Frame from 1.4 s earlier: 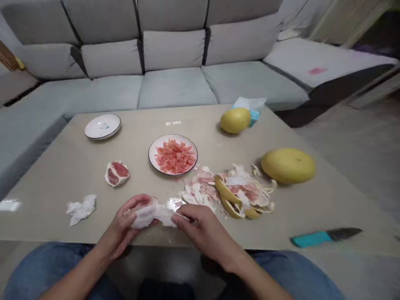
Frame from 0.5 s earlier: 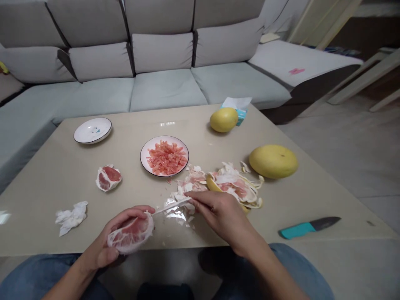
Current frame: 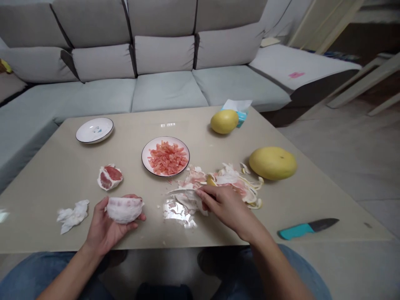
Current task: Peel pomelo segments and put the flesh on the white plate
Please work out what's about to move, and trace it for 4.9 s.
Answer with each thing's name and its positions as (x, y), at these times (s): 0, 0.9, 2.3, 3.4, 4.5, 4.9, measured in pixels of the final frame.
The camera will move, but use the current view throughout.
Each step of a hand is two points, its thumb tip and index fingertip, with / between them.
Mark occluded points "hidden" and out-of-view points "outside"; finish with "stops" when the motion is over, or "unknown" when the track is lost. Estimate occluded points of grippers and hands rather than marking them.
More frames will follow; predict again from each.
peeled pomelo chunk: (124, 209) (141, 215) (148, 216) (142, 214) (136, 209) (131, 204)
white pith strip: (186, 195) (195, 195) stops
left hand: (113, 198)/(134, 196) (136, 215)/(147, 197) (151, 228)/(148, 200) (137, 220)/(145, 199) (124, 207)/(140, 194) (125, 205)/(136, 192)
right hand: (199, 190)/(205, 207) (159, 222)/(153, 223) (162, 218)/(157, 217) (166, 211)/(161, 209) (183, 196)/(175, 195) (190, 194)/(187, 196)

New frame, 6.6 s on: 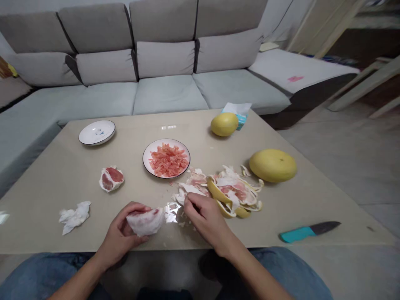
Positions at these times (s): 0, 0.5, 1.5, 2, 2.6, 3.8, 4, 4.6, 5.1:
peeled pomelo chunk: (146, 222) (145, 230) (142, 218) (146, 213) (151, 219) (149, 221) (147, 222) (150, 223) (152, 229)
left hand: (148, 236)/(143, 209) (145, 236)/(145, 227) (144, 231)/(138, 211) (146, 221)/(147, 201) (152, 222)/(155, 205) (138, 214)/(152, 208) (147, 234)/(147, 206) (146, 237)/(149, 207) (152, 244)/(153, 215)
right hand: (187, 201)/(189, 215) (170, 225)/(163, 224) (176, 226)/(169, 227) (192, 200)/(187, 203) (167, 219)/(161, 217) (160, 230)/(150, 208) (157, 239)/(153, 213) (151, 239)/(154, 222) (164, 241)/(151, 216)

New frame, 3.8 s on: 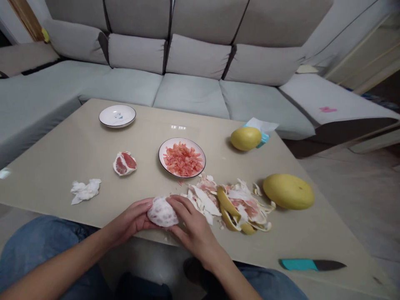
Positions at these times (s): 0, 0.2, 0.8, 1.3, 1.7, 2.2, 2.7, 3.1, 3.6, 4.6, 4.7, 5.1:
peeled pomelo chunk: (162, 212) (161, 213) (164, 214) (165, 220) (164, 222) (171, 238) (165, 218) (165, 220) (164, 211) (164, 211) (163, 209) (160, 214)
left hand: (155, 203)/(168, 201) (162, 224)/(162, 197) (160, 226)/(164, 200) (163, 235)/(168, 208) (163, 237)/(168, 210) (171, 254)/(177, 224) (164, 228)/(167, 207) (164, 231)/(166, 210) (164, 213)/(165, 205) (158, 199)/(164, 198) (164, 210)/(164, 195) (164, 227)/(166, 201)
right hand: (170, 224)/(166, 201) (166, 231)/(169, 206) (162, 230)/(168, 214) (175, 235)/(167, 208) (176, 237)/(169, 212) (178, 220)/(178, 234) (173, 229)/(167, 207) (173, 232)/(166, 211) (171, 220)/(169, 202) (164, 227)/(167, 200) (165, 227)/(166, 200) (165, 231)/(161, 204)

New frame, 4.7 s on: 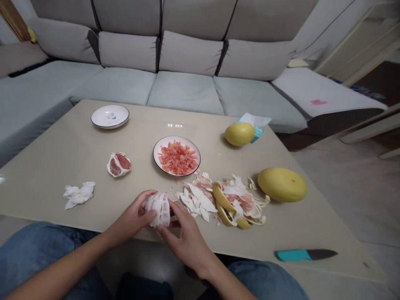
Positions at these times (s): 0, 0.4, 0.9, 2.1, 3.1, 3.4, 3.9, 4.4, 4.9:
peeled pomelo chunk: (157, 209) (154, 214) (155, 216) (157, 222) (154, 216) (154, 217) (156, 218) (151, 228) (135, 195)
left hand: (158, 210)/(159, 195) (159, 227)/(160, 201) (155, 228)/(159, 202) (156, 234)/(161, 215) (156, 225)/(158, 205) (159, 227)/(161, 207) (162, 230)/(162, 208) (149, 232)/(159, 215) (138, 190)/(138, 186)
right hand: (160, 227)/(160, 200) (161, 231)/(155, 204) (162, 235)/(156, 206) (164, 225)/(159, 224) (160, 230)/(157, 218) (163, 231)/(158, 218) (161, 218)/(159, 212) (164, 223)/(155, 221) (184, 192)/(181, 192)

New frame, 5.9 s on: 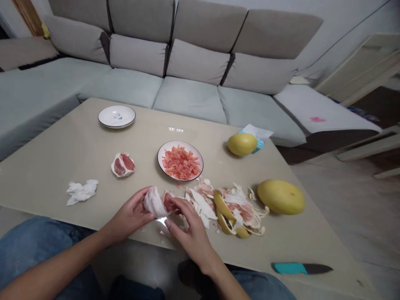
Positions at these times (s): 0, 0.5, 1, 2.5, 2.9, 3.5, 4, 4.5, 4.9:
peeled pomelo chunk: (154, 203) (163, 223) (162, 229) (163, 228) (161, 220) (161, 224) (161, 224) (163, 221) (165, 225)
left hand: (156, 213)/(157, 189) (158, 240)/(169, 208) (157, 245)/(172, 213) (160, 238)/(169, 213) (162, 228)/(167, 205) (157, 234)/(167, 211) (159, 233)/(168, 211) (162, 236)/(169, 207) (161, 235)/(172, 211)
right hand: (169, 219)/(168, 198) (167, 239)/(162, 209) (167, 239)/(164, 213) (167, 237)/(165, 210) (163, 234)/(167, 200) (164, 236)/(164, 205) (162, 237)/(163, 206) (166, 227)/(168, 199) (169, 236)/(170, 206)

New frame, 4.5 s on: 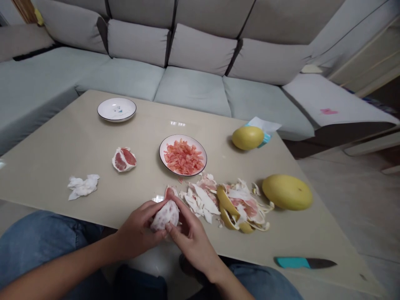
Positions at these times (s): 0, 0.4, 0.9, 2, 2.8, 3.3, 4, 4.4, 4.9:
left hand: (164, 231)/(171, 203) (163, 230)/(175, 207) (166, 232)/(173, 204) (166, 230)/(173, 213) (168, 222)/(172, 208) (166, 214)/(168, 202) (164, 219)/(168, 201) (160, 220)/(170, 203) (165, 229)/(170, 203)
right hand: (168, 223)/(170, 195) (172, 232)/(172, 202) (172, 225)/(172, 196) (172, 229)/(168, 212) (173, 220)/(172, 202) (169, 213)/(175, 193) (172, 222)/(168, 208) (176, 224)/(166, 212) (168, 223)/(166, 212)

